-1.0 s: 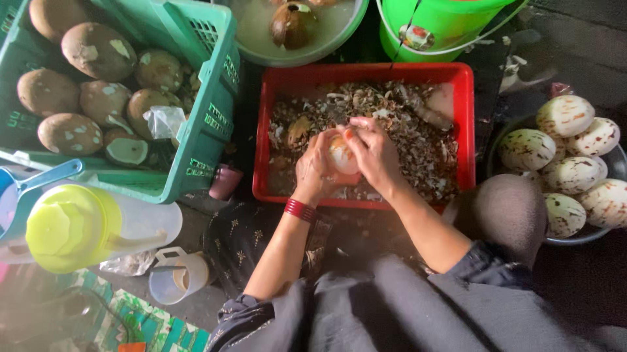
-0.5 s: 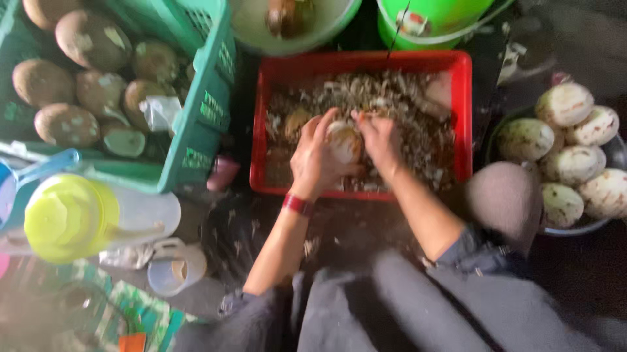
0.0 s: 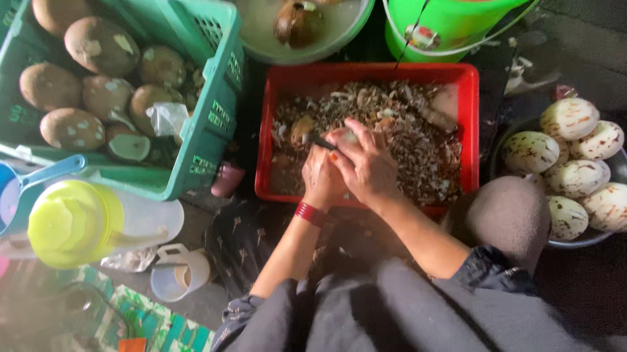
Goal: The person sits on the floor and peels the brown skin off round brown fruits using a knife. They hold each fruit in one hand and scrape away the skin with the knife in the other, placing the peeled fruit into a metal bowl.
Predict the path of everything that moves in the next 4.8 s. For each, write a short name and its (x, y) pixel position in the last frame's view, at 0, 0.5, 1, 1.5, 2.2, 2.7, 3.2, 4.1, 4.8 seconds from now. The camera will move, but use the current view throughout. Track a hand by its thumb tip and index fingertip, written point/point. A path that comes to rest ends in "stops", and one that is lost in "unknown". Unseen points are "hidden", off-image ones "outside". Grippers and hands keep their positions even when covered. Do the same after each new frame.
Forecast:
peeled white fruit with brown flecks: (343, 145) (344, 144) (348, 146) (342, 149) (347, 150) (346, 151) (351, 155) (349, 150) (349, 144)
dark-handled knife: (322, 143) (325, 147) hidden hidden hidden hidden hidden hidden (337, 140)
left hand: (361, 163)/(341, 130) (358, 160)/(338, 122) (352, 165)/(340, 126) (356, 167)/(334, 126) (351, 170)/(348, 123) (359, 164)/(339, 130) (360, 176)/(351, 130) (363, 174)/(342, 133) (361, 158)/(341, 122)
right hand: (342, 146)/(344, 135) (348, 148)/(351, 136) (355, 130)/(356, 137) (340, 158)/(341, 147) (370, 126)/(360, 128) (350, 129)/(352, 135) (372, 122)/(362, 124) (350, 131)/(351, 134) (354, 142)/(356, 136)

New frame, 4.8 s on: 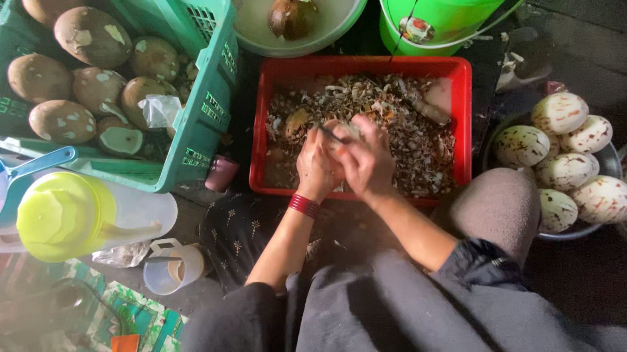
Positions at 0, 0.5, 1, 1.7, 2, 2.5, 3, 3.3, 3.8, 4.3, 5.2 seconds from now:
peeled white fruit with brown flecks: (342, 139) (342, 144) (340, 140) (339, 139) (339, 135) (331, 120) (335, 12) (335, 31) (319, 39) (306, 52) (581, 164)
dark-handled knife: (330, 134) (328, 133) (327, 133) (347, 138) (356, 141) (373, 145) stops
left hand: (354, 153)/(333, 117) (359, 165)/(333, 119) (354, 154)/(331, 118) (357, 161)/(332, 116) (351, 151)/(329, 110) (324, 130)/(307, 103) (321, 127)/(308, 108) (345, 142)/(327, 123) (350, 146)/(332, 130) (314, 124)/(310, 110) (299, 151)/(303, 151)
right hand: (347, 136)/(349, 130) (361, 120)/(353, 126) (346, 131)/(348, 133) (352, 116)/(348, 123) (364, 122)/(358, 112) (335, 142)/(346, 88) (325, 22)/outside (330, 56)/(340, 3) (297, 42)/(314, 20) (322, 11)/(296, 29) outside/(595, 152)

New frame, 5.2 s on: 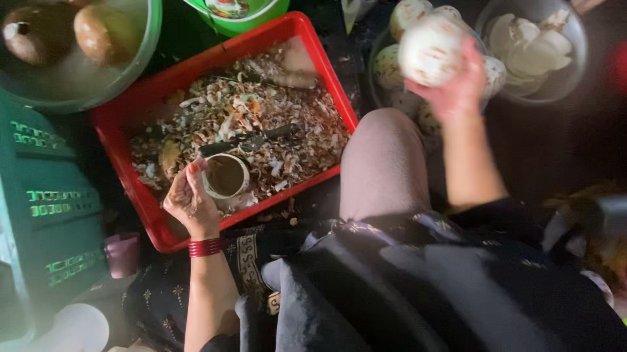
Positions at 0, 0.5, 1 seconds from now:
peeled white fruit with brown flecks: (433, 51) (402, 104) hidden
left hand: (192, 165)/(198, 162) (183, 167)/(192, 165) (205, 130)/(197, 123)
right hand: (471, 43)/(439, 35) (391, 120)/(403, 104) (359, 24)/(358, 16)

